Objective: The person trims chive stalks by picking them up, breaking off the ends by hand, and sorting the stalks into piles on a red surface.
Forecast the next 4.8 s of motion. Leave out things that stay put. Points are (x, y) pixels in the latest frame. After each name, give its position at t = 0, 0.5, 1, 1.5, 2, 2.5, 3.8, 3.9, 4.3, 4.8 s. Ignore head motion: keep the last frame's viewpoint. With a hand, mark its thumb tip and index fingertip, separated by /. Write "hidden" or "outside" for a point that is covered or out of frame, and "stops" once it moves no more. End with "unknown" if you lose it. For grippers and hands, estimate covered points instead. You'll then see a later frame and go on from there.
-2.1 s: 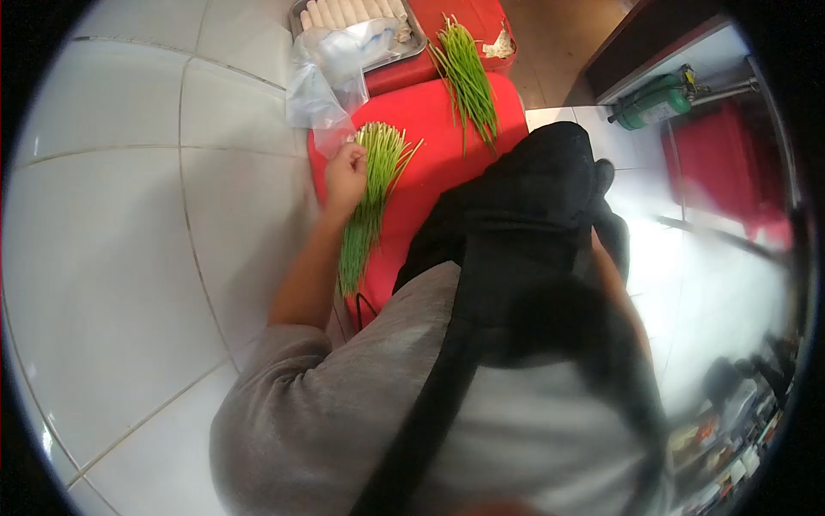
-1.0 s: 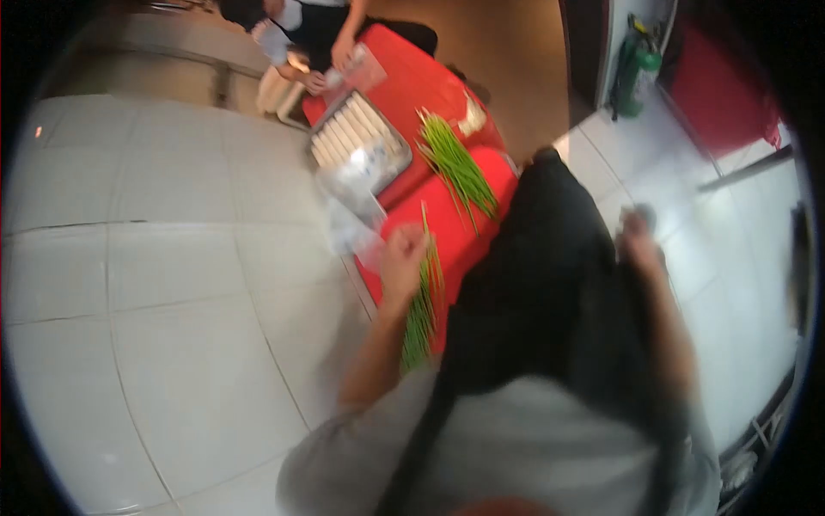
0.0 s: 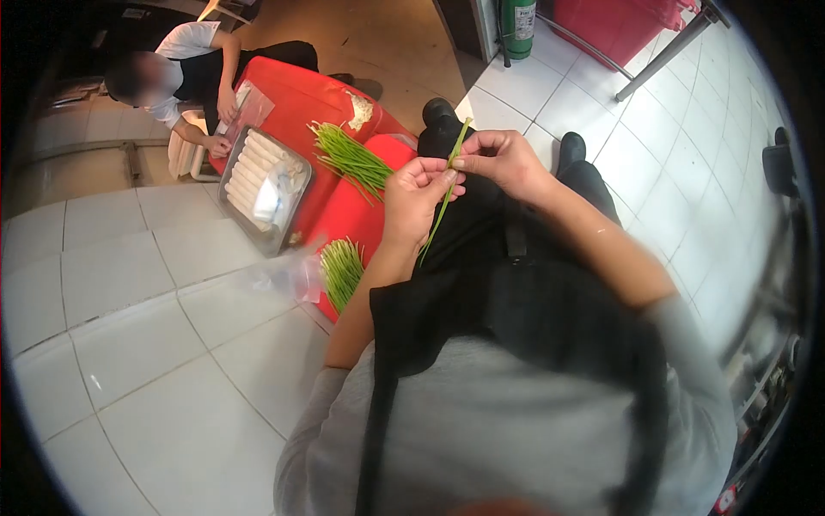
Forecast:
clear plastic bag: (289, 275) (289, 275) (321, 310) (203, 250) (273, 219) (272, 218) hidden hidden hidden hidden
green chive stalk: (446, 191) (454, 162) (468, 179) (463, 190) (460, 179) (451, 180) (524, 113) (520, 119) (507, 113) (484, 130)
left hand: (450, 171)/(449, 167) (450, 179)/(448, 173) (328, 284)/(292, 277) (203, 267)/(197, 263) (279, 230)/(277, 233) (273, 231)/(265, 228) (515, 130)/(521, 146) (513, 134)/(516, 150) (497, 132)/(505, 146) (485, 140)/(484, 154)
right hand: (459, 161)/(460, 163) (461, 169)/(453, 154) (516, 100)/(505, 103) (503, 119)/(498, 124) (494, 112)/(490, 118) (483, 110)/(480, 113) (534, 109)/(521, 100) (529, 104)/(518, 103) (568, 78)/(543, 85) (503, 114)/(488, 123)

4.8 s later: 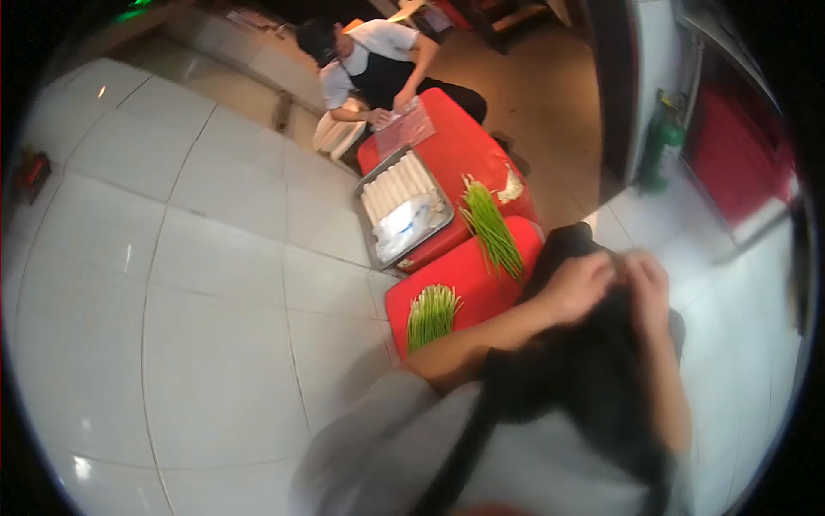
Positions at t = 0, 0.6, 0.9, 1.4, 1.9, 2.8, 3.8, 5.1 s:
green chive stalk: (614, 262) (624, 276) (655, 271) (716, 259) (461, 192) hidden hidden hidden
left hand: (611, 270)/(605, 280) (587, 287)/(584, 291) (491, 256)/(494, 257) (642, 320)/(646, 250) (447, 141)/(453, 138) (414, 302)/(411, 303) (423, 320)/(418, 317) (578, 273)/(583, 272)
right hand: (632, 256)/(618, 257) (714, 249)/(708, 239) (787, 293)/(788, 279) (697, 264)/(696, 252) (650, 252)/(650, 238) (639, 304)/(640, 306) (677, 373)/(680, 373) (608, 252)/(596, 245)

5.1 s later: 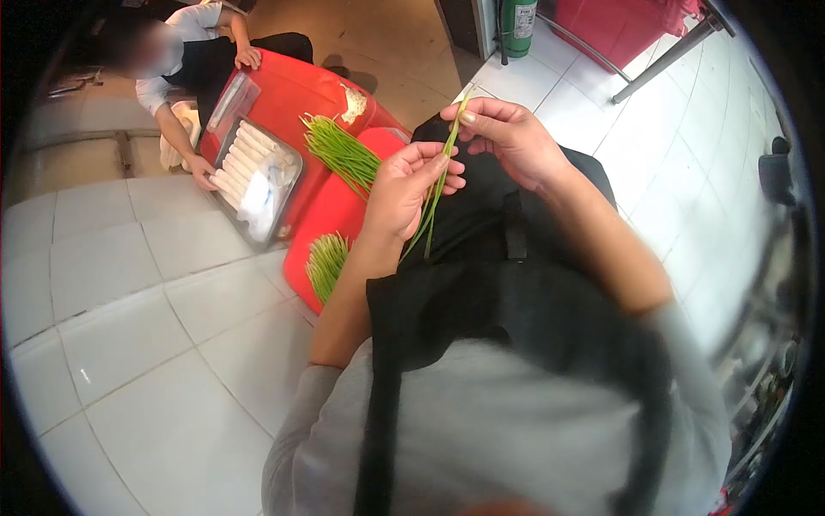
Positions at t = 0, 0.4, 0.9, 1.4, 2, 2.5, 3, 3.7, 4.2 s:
green chive stalk: (442, 170) (442, 164) (445, 157) (443, 154) (448, 152) (443, 152) (436, 152) (413, 148) (399, 147)
left hand: (440, 154)/(449, 150) (441, 152)/(443, 147) (443, 151)/(442, 146) (441, 153)/(441, 151) (437, 154)/(438, 152) (438, 159)/(434, 156) (427, 160)/(423, 155) (404, 157)/(399, 156) (387, 158)/(383, 157)
right hand: (467, 114)/(448, 113) (459, 134)/(456, 133) (460, 134)/(455, 134) (451, 147)/(454, 145) (455, 143)/(459, 146) (449, 149)/(451, 155) (450, 152)/(450, 156) (462, 129)/(463, 134) (469, 119)/(471, 126)

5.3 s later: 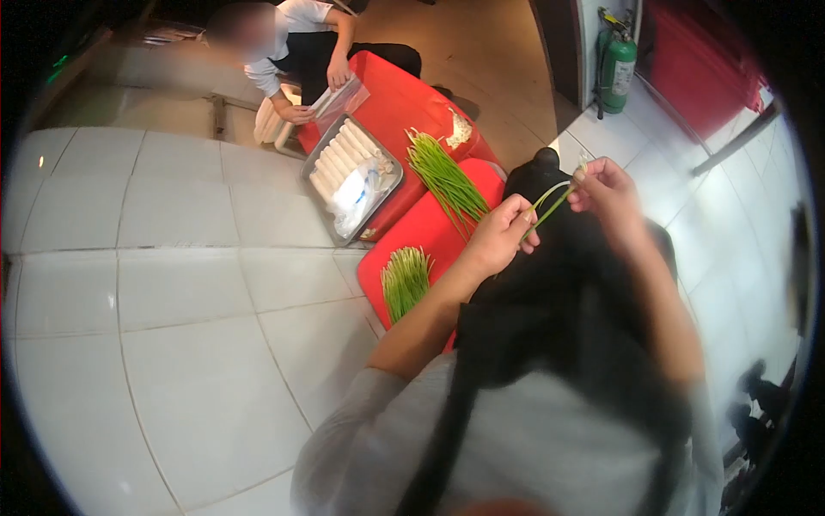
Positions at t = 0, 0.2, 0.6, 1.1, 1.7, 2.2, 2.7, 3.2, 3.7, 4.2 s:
green chive stalk: (544, 209) (551, 205) (547, 197) (541, 207) (528, 212) (490, 189) (511, 196) (519, 221) (441, 223) (421, 176)
left hand: (531, 215)/(534, 222) (538, 213)/(542, 221) (533, 209)/(538, 218) (532, 210)/(537, 225) (526, 221)/(525, 235) (491, 195)/(495, 207) (507, 206)/(510, 222) (514, 233)/(509, 237) (438, 188)/(452, 190) (410, 148)/(414, 148)
right hand: (580, 173)/(581, 173) (584, 171)/(585, 166) (596, 165)/(598, 150) (567, 209)/(563, 197) (561, 216)/(556, 204) (641, 153)/(639, 139) (571, 183)/(560, 164) (554, 207)/(553, 200) (621, 159)/(611, 161) (625, 226)/(622, 229)

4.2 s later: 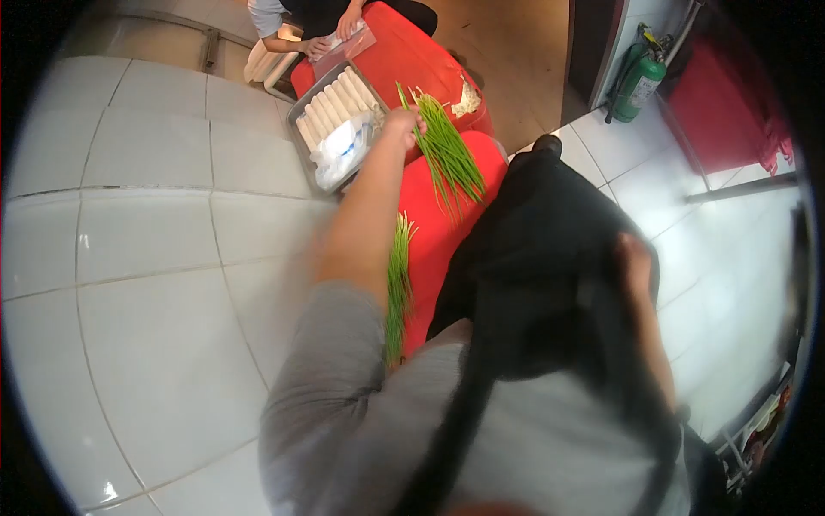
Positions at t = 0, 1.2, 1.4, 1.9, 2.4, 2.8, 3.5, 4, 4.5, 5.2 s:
green chive stalk: hidden hidden hidden hidden (339, 264) (467, 203) (519, 220) (514, 202) (528, 210) (518, 205)
left hand: (415, 108)/(419, 108) (350, 252)/(347, 254) (361, 244)/(357, 244) (370, 240)/(365, 244) (337, 245)/(331, 244) (470, 208)/(456, 196) (527, 214)/(524, 197) (516, 184)/(519, 176) (528, 195)/(532, 189) (517, 203)/(518, 204)
right hand: (623, 237)/(618, 239) (438, 228)/(450, 225) (442, 218)/(436, 213) (450, 220)/(448, 211) (482, 224)/(478, 213) (486, 211)/(476, 206) (546, 186)/(545, 189) (562, 175)/(553, 171) (563, 174)/(552, 158) (558, 176)/(555, 178)

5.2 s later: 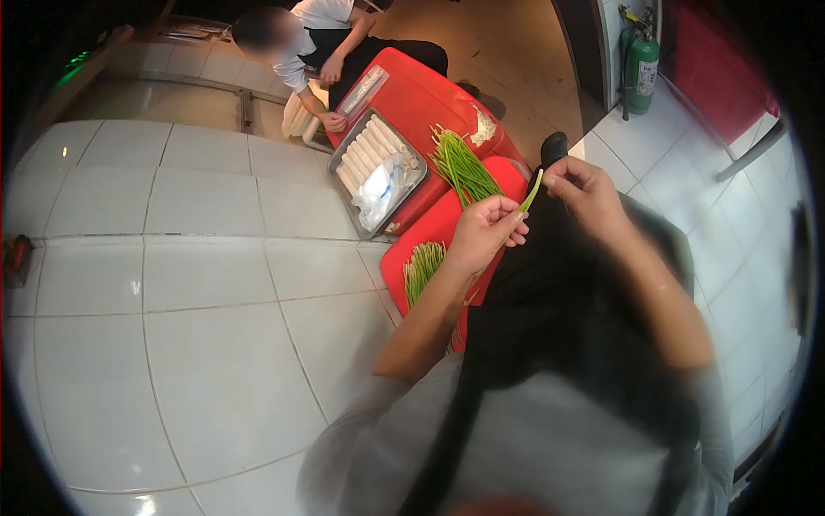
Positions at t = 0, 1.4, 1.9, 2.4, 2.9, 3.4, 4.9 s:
green chive stalk: (520, 214) (529, 220) (516, 211) (528, 205) (514, 207) (521, 209) (516, 246)
left hand: (519, 212)/(522, 213) (527, 199)/(530, 197) (517, 212)/(520, 209) (522, 214)/(520, 208) (505, 214)/(504, 209) (522, 212)/(529, 219) (528, 230)/(532, 238)
right hand: (549, 180)/(548, 182) (543, 183)/(543, 188) (527, 202)/(532, 201) (538, 200)/(546, 203) (547, 191)/(553, 195) (550, 176)/(551, 184) (556, 219)/(541, 194)

